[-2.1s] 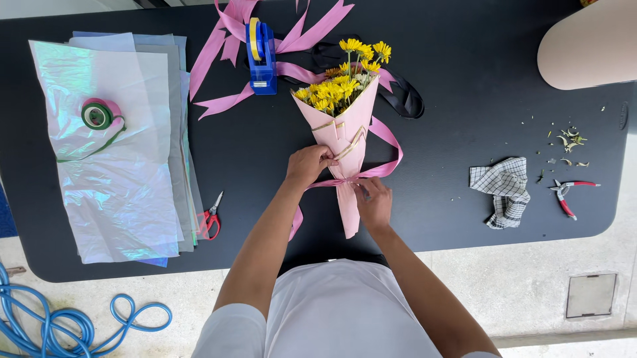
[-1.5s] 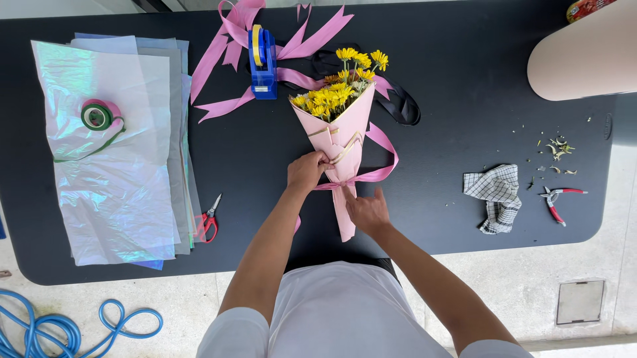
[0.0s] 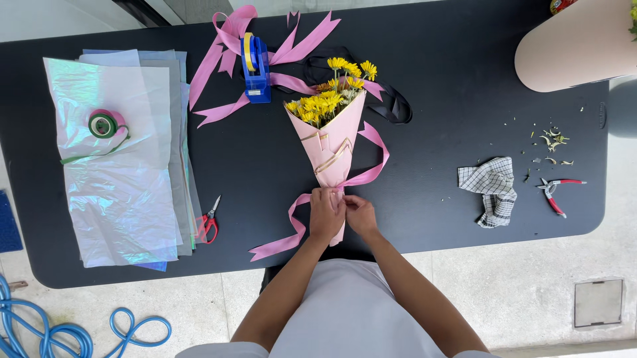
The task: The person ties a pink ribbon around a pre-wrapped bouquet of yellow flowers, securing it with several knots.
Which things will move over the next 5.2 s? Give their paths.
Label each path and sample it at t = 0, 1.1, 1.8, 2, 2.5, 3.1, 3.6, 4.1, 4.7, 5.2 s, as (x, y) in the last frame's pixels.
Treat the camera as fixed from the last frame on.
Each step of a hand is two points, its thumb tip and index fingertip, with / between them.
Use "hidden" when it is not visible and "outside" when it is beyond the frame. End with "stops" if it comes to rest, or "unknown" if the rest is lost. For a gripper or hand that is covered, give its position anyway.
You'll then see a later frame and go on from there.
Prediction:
pink ribbon tied on bouquet: (335, 188) (319, 190) (318, 190) (318, 190) (318, 191) (319, 195) (322, 195) (323, 195) (325, 196) (328, 194)
left hand: (342, 200)/(335, 192) (325, 210)/(319, 196) (325, 211)/(321, 199) (326, 210)/(321, 198) (328, 211)/(323, 200) (337, 217)/(311, 201) (336, 219)/(313, 201) (335, 222)/(314, 202) (317, 201)/(312, 189) (320, 200)/(319, 190)
right hand: (342, 205)/(341, 197) (341, 160)/(338, 156) (345, 164)/(337, 160) (341, 170)/(335, 162) (338, 163)/(335, 153) (321, 177)/(317, 166) (328, 174)/(327, 168) (322, 173)/(324, 162) (337, 197)/(336, 194) (335, 196)/(337, 193)

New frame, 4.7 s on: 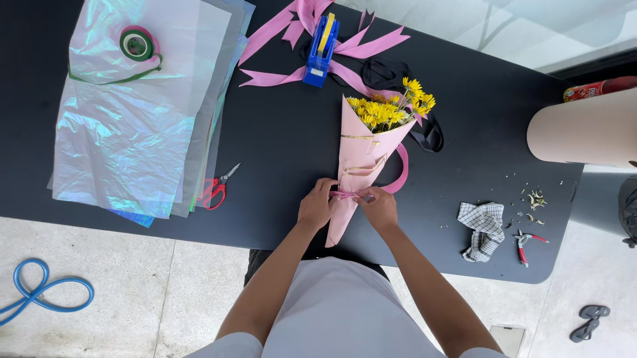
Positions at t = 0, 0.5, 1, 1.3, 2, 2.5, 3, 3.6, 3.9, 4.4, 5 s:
left hand: (338, 197)/(336, 184) (342, 197)/(340, 187) (354, 180)/(348, 170) (361, 171)/(359, 167) (386, 168)/(375, 162) (397, 126)/(402, 117) (358, 148)/(361, 135) (350, 147)/(342, 143) (358, 145)/(353, 125) (355, 131)/(376, 108) (367, 143)/(368, 135)
right hand: (358, 199)/(359, 195) (353, 197)/(355, 194) (333, 216)/(341, 214) (332, 214)/(339, 214) (331, 216)/(337, 213) (334, 218)/(334, 208) (370, 175)/(371, 162) (367, 175)/(368, 168) (373, 169)/(374, 158) (383, 141)/(378, 135) (382, 146)/(382, 140)

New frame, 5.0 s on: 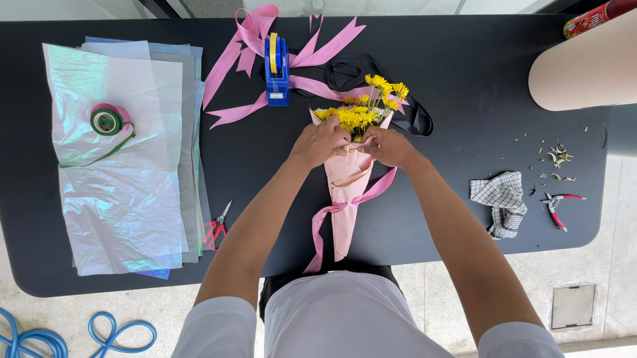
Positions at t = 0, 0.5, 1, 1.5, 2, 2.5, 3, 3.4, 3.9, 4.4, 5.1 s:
left hand: (347, 151)/(345, 142) (342, 144)/(338, 134) (335, 211)/(327, 201) (326, 212)/(323, 218) (332, 211)/(329, 204) (301, 207)/(303, 205) (280, 215)/(285, 208) (277, 207)/(282, 205) (301, 216)/(297, 204) (339, 206)/(331, 202) (311, 211)/(311, 211)
right hand: (363, 150)/(362, 143) (373, 146)/(373, 136) (348, 209)/(354, 206) (358, 197)/(365, 192) (365, 207)/(367, 206) (376, 212)/(375, 211) (380, 209)/(381, 204) (380, 209)/(381, 204) (364, 210)/(371, 201) (344, 204)/(355, 200) (407, 209)/(408, 206)

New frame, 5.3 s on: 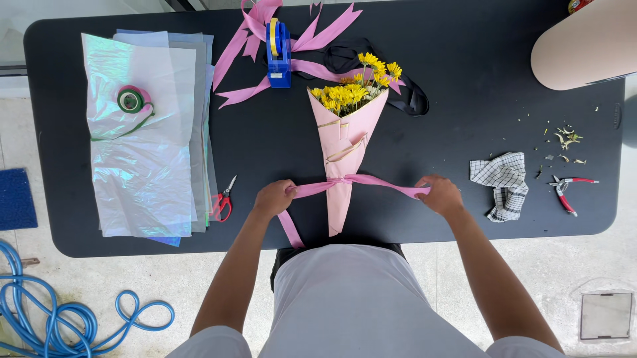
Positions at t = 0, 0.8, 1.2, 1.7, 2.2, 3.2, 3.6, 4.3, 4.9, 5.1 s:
pink ribbon tied on bouquet: (341, 180) (339, 181) (342, 179) (358, 192) (346, 184) (333, 194) (338, 198) stops
left hand: (295, 189)/(295, 192) (312, 184)/(312, 188) (325, 179)/(324, 193) (362, 183)/(353, 205) (344, 211)/(332, 228) (342, 227)/(339, 217) (331, 189)/(338, 184) (344, 190)/(345, 185) (342, 184)/(343, 181) (339, 183)/(339, 180)
right hand: (418, 193)/(414, 188) (366, 183)/(370, 186) (371, 177)/(374, 185) (358, 192)/(361, 195) (368, 194)/(375, 201) (343, 219)/(343, 220) (337, 222)/(338, 217) (353, 196)/(346, 191) (349, 205)/(346, 192) (340, 212)/(341, 198)

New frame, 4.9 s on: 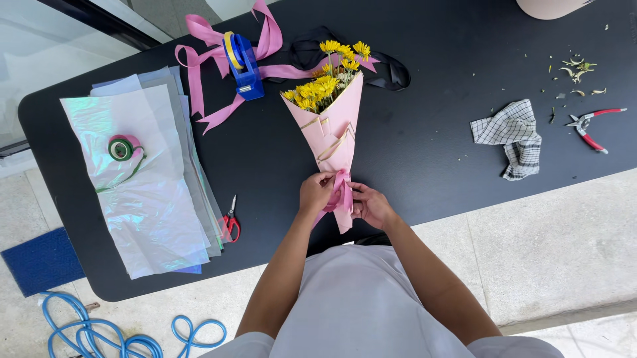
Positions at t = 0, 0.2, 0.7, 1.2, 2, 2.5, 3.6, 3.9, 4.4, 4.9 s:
left hand: (337, 179)/(339, 176) (335, 178)/(336, 175) (332, 175)/(334, 176) (328, 175)/(327, 177) (313, 175)/(316, 172) (322, 184)/(316, 173) (321, 164)/(321, 168) (329, 180)/(326, 181) (325, 176)/(320, 177) (326, 175)/(322, 179)
right hand: (352, 197)/(347, 185) (345, 206)/(343, 192) (335, 207)/(334, 200) (351, 197)/(355, 194) (370, 188)/(370, 189) (353, 180)/(352, 179) (372, 175)/(370, 173) (378, 176)/(376, 175) (381, 172)/(379, 171) (345, 216)/(346, 212)

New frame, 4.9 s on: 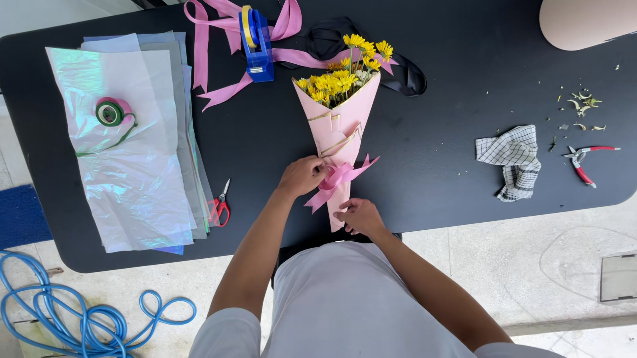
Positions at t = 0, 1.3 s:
right hand: (340, 215)/(342, 211) (344, 169)/(342, 166)

